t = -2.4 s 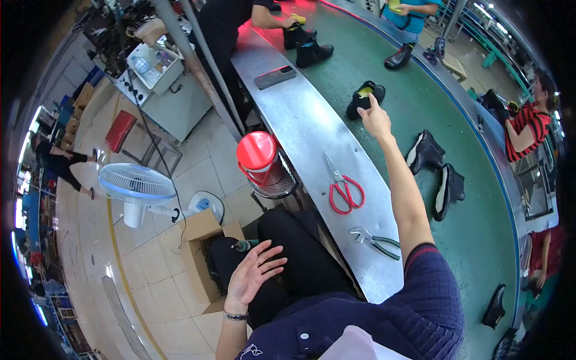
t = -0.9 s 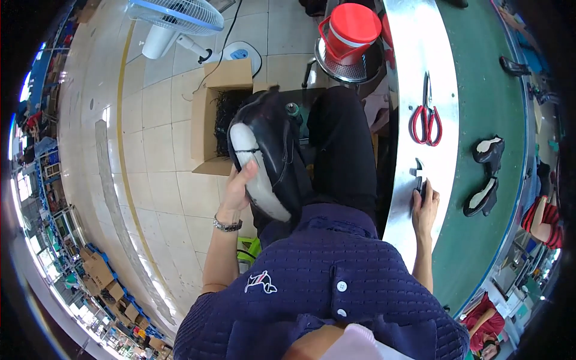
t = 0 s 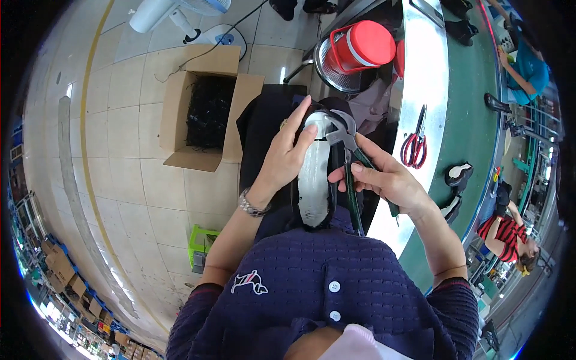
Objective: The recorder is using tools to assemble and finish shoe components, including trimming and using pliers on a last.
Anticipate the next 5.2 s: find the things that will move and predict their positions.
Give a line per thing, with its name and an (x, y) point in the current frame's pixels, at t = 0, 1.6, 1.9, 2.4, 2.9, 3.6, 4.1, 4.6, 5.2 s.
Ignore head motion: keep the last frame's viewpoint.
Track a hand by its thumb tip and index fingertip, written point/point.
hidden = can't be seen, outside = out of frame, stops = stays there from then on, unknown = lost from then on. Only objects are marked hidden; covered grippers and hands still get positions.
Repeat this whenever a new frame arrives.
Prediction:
black ankle boot with white insole: (315, 169) (313, 163) (314, 166) (309, 168) (305, 165) (299, 158) (314, 159) (313, 167) (304, 160)
green-handled lasting pliers: (351, 151) (324, 147) (346, 161) (419, 253) (431, 195) (428, 226) stops
red-handled scissors: (416, 141) (416, 141) (416, 141) (416, 141) (416, 141) (402, 162) (349, 202) (402, 182) (412, 132)
left hand: (315, 127)/(308, 99) (293, 135)/(306, 116) (293, 135)/(307, 118) (291, 130)/(296, 119) (290, 131)/(315, 113) (302, 166)/(287, 145) (304, 169)/(292, 148) (325, 138)/(318, 124) (199, 136)/(180, 122)
right hand: (354, 167)/(345, 137) (347, 151)/(340, 104) (343, 151)/(336, 109) (336, 142)/(338, 91) (400, 183)/(419, 170) (396, 173)/(394, 164) (354, 198)/(337, 215) (393, 180)/(393, 183) (407, 159)/(420, 153)

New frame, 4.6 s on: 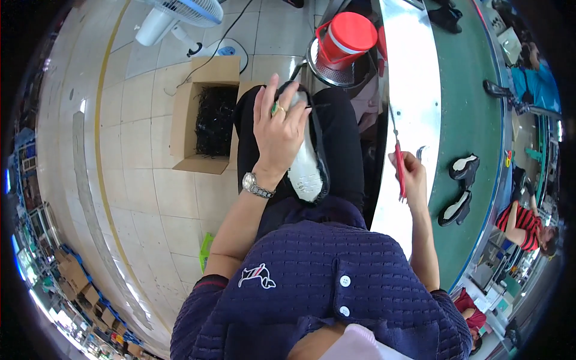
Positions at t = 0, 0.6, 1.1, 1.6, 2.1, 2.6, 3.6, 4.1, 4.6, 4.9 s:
black ankle boot with white insole: (304, 148) (295, 142) (334, 96) (336, 88) (334, 84) (335, 85) stops
green-handled lasting pliers: (419, 157) (419, 157) (442, 165) (448, 126) (440, 116) (444, 109) (414, 69) (409, 63) (395, 69) (385, 68)
red-handled scissors: (398, 155) (399, 102) stops
left hand: (306, 111)/(297, 98) (193, 120)/(177, 109) (356, 92)/(351, 71) (344, 66)/(339, 63) (343, 101)/(344, 96) (318, 61)/(300, 42) (339, 109)/(344, 75) (340, 106)/(343, 76) (342, 106)/(343, 80) (343, 105)/(342, 83)
right hand: (389, 156)/(392, 162) (408, 141)/(421, 134) (415, 175)/(418, 169) (392, 142)/(392, 123) (388, 144)/(392, 125) (389, 134)/(391, 112) (387, 97)/(383, 62) (378, 87)/(379, 59) (374, 95)/(374, 63) (369, 102)/(367, 67)

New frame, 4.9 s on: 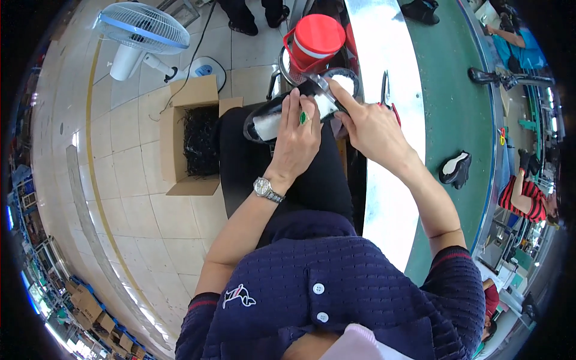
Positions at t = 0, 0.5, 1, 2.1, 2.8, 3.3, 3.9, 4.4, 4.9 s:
black ankle boot with white insole: (302, 107) (305, 107) (299, 108) (282, 158) (270, 164) (276, 162) (276, 168) (265, 169) (268, 165)
green-handled lasting pliers: (332, 97) (328, 85) (308, 99) (341, 157) (270, 178) (285, 188) (249, 129) (248, 137) (259, 159)
left hand: (315, 121)/(310, 99) (294, 128)/(291, 97) (293, 128)/(291, 105) (277, 177)/(243, 138) (256, 184)/(253, 185) (249, 156)/(267, 140) (270, 155)/(263, 130) (263, 160)/(258, 132) (268, 174)/(263, 138)
right hand: (341, 115)/(333, 78) (331, 117)/(324, 75) (323, 122)/(309, 80) (342, 173)/(339, 140) (298, 193)/(266, 168) (309, 194)/(276, 177) (276, 149)/(231, 120) (271, 147)/(231, 121) (279, 169)/(241, 144)

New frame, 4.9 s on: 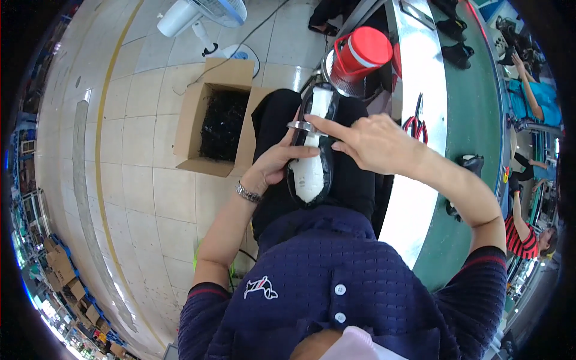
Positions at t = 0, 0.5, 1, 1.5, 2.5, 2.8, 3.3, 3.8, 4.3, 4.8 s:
black ankle boot with white insole: (313, 146) (320, 142) (323, 143) (320, 142) (287, 132) (325, 145) (322, 145) (323, 141) (319, 140) (314, 144)
green-handled lasting pliers: (320, 131) (337, 164) (325, 182) (295, 156) (314, 186) (312, 178) (296, 183) (287, 205) (292, 194) (313, 151)
left hand: (316, 152)/(309, 122) (279, 143)/(315, 139) (309, 150)/(308, 126) (315, 166)/(307, 131) (264, 154)/(282, 149) (314, 169)/(304, 137) (326, 193)/(303, 135) (326, 203)/(306, 143) (322, 205)/(302, 148) (318, 194)/(309, 158)
right hand: (335, 146)/(308, 113) (366, 163)/(324, 158) (354, 191)/(321, 171) (341, 160)/(300, 131) (317, 190)/(295, 174) (338, 183)/(305, 146) (340, 186)/(303, 161) (338, 203)/(289, 189) (336, 190)/(294, 169) (330, 155)/(303, 126)

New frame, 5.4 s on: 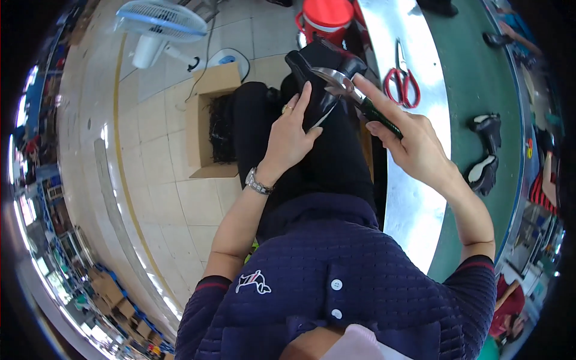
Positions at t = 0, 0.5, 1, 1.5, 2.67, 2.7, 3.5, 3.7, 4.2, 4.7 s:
black ankle boot with white insole: (322, 83) (332, 80) (321, 79) (318, 74) (301, 120) (299, 125) (292, 114) (327, 92) (478, 101) (486, 113)
black ankle boot with white insole: (438, 6) (438, 6) (438, 6) (438, 6) (438, 6) (438, 6) (438, 6) (438, 6) (438, 6) (448, 13)
green-handled lasting pliers: (357, 97) (361, 122) (326, 87) (313, 85) (424, 139) stops
left hand: (321, 132)/(307, 82) (321, 131)/(313, 82) (318, 121)/(299, 77) (311, 114)/(305, 82) (303, 163)/(281, 105) (302, 165)/(280, 108) (304, 162)/(283, 104) (336, 133)/(332, 95) (340, 139)/(340, 114) (318, 134)/(315, 113)
right hand: (377, 129)/(361, 84) (362, 143)/(354, 114) (351, 130)/(333, 95) (346, 126)/(321, 91) (313, 159)/(314, 114) (313, 161)/(311, 119) (314, 167)/(330, 105) (348, 157)/(370, 99) (466, 93)/(483, 95) (440, 13)/(448, 16)

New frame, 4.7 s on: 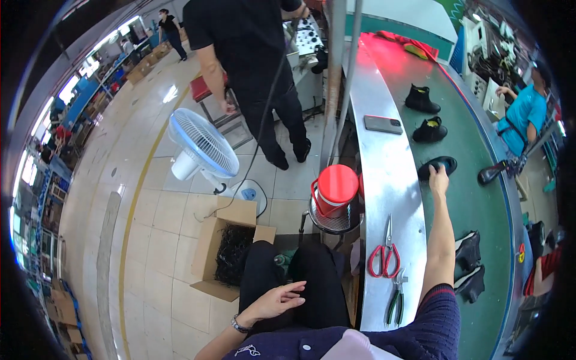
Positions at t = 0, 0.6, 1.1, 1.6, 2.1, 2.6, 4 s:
black ankle boot with white insole: (437, 167) (371, 281) (275, 283) (255, 296) (271, 291) (266, 287) (270, 292)
green-handled lasting pliers: (397, 295) (397, 295) (397, 295) (398, 294) (292, 283) (283, 272) (269, 260)
left hand: (303, 302)/(305, 282) (337, 311)/(346, 246) (285, 317)/(263, 257) (245, 289)/(254, 282) (273, 276)/(269, 260) (275, 261)/(280, 250) (273, 260)/(275, 250)
right hand: (431, 167)/(438, 166) (401, 220)/(409, 238) (368, 261)/(375, 245) (401, 292)/(407, 282) (300, 295)/(306, 273) (284, 283)/(292, 265) (287, 274)/(276, 242)

